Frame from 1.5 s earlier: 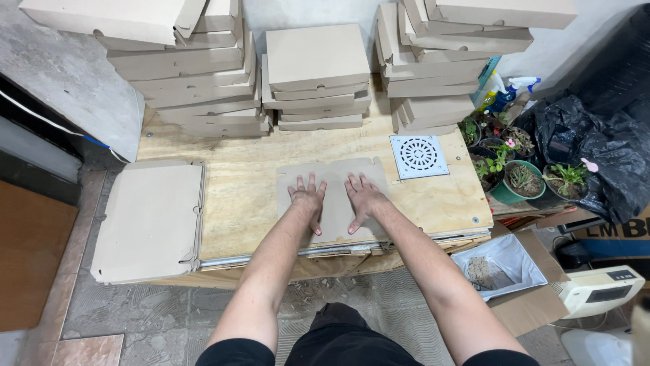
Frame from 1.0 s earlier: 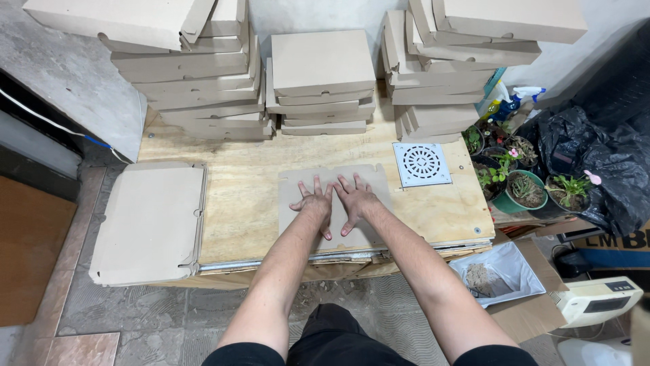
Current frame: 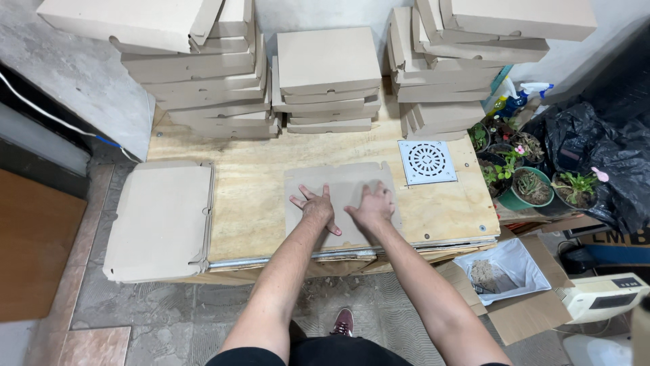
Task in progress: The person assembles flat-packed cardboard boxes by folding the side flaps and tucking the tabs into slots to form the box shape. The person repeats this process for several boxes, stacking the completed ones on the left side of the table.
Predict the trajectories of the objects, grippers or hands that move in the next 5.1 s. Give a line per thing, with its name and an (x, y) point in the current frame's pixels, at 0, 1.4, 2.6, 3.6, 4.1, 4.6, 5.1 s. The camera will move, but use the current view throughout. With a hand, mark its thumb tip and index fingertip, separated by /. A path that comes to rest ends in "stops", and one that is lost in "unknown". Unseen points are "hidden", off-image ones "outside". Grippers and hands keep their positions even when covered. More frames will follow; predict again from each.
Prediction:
flattened cardboard box blank: (340, 206) (233, 190) (192, 212) (191, 214) (187, 199) stops
left hand: (336, 235)/(326, 188) (182, 194)/(179, 189) (154, 213)/(140, 217) (154, 216)/(118, 214) (184, 209)/(187, 200) (268, 157)/(267, 150) (301, 93)/(278, 79)
right hand: (345, 207)/(365, 186) (248, 198)/(267, 192) (179, 216)/(212, 212) (188, 218)/(216, 214) (217, 212)/(226, 211) (310, 150)/(310, 151) (360, 87)/(373, 80)

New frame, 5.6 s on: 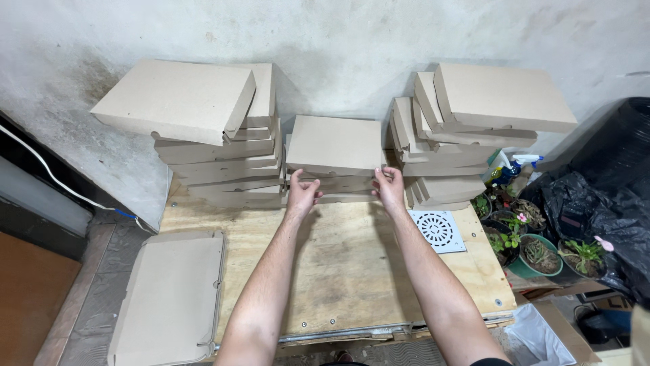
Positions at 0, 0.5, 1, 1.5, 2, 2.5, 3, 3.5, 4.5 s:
cardboard box lid: (335, 144) (348, 145) (357, 149) (368, 185) (351, 235) (330, 256) (332, 248) (359, 244) (343, 246)
cardboard box base tray: hidden hidden hidden hidden hidden hidden hidden (313, 246) (229, 254)
left hand: (318, 181)/(300, 170) (315, 200)/(310, 199) (314, 209)/(312, 206) (298, 192)/(302, 201) (327, 251)/(319, 242) (313, 274)/(300, 270) (301, 250)/(307, 253) (303, 264)/(302, 255) (289, 250)/(288, 247)
right hand: (377, 167)/(384, 167) (395, 166)/(397, 170) (397, 164)/(394, 175) (417, 191)/(417, 192) (372, 253)/(385, 245) (347, 267)/(359, 265) (351, 251)/(355, 247) (386, 241)/(385, 244) (360, 276)/(353, 260)

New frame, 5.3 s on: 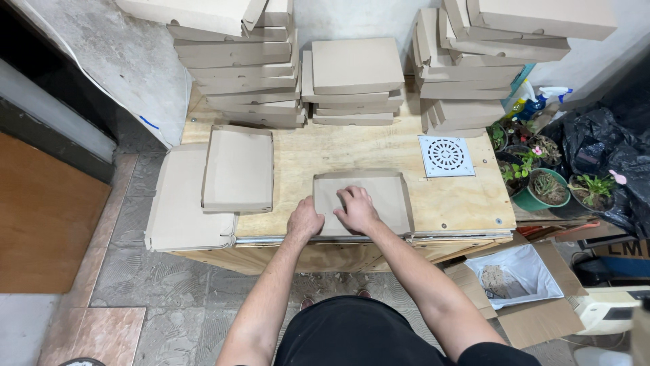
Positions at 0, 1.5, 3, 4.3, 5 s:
cardboard box lid: (363, 203) (365, 204) (366, 205) (359, 217) (359, 217)
left hand: (318, 217)/(313, 202) (323, 176)/(321, 179) (314, 191)/(318, 171) (325, 188)/(325, 173) (328, 178)/(329, 174)
right hand: (333, 211)/(337, 193) (325, 204)/(330, 170) (327, 205)/(332, 176) (335, 202)/(335, 170) (336, 203)/(336, 172)

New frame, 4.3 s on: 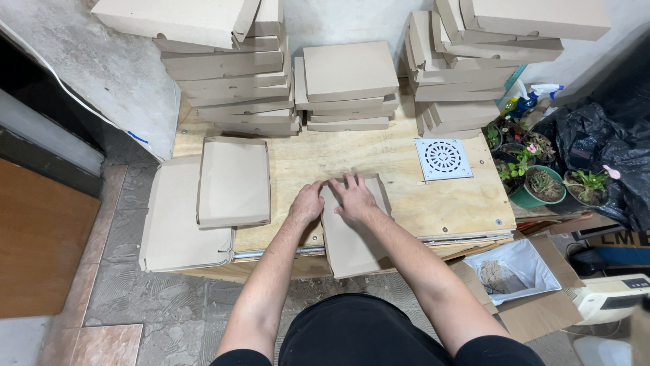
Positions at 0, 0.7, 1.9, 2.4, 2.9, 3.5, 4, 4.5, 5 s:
cardboard box lid: (357, 226) (357, 225) (365, 197) (370, 201) (370, 201) (375, 207) (373, 207) (372, 212) (365, 219)
left hand: (321, 197)/(321, 182) (324, 187)/(325, 183) (319, 202)/(314, 195) (324, 204)/(318, 200) (327, 203)/(316, 181) (325, 198)/(324, 181) (317, 198)/(312, 186) (324, 196)/(326, 185) (341, 209)/(335, 204)
right hand: (333, 212)/(331, 179) (334, 212)/(332, 181) (337, 209)/(352, 172) (342, 174)/(351, 158) (327, 206)/(333, 174) (331, 208)/(331, 178) (332, 209)/(333, 179) (340, 197)/(336, 181) (361, 190)/(362, 169)

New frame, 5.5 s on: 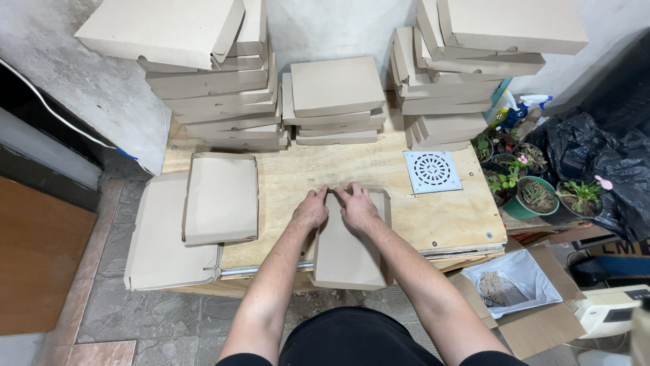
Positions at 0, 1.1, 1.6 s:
cardboard box lid: (352, 238) (348, 221) (355, 166)
left hand: (325, 207)/(326, 187) (313, 183)/(315, 181) (308, 153)/(313, 162)
right hand: (341, 210)/(337, 190) (382, 185)/(383, 183) (406, 156)/(404, 159)

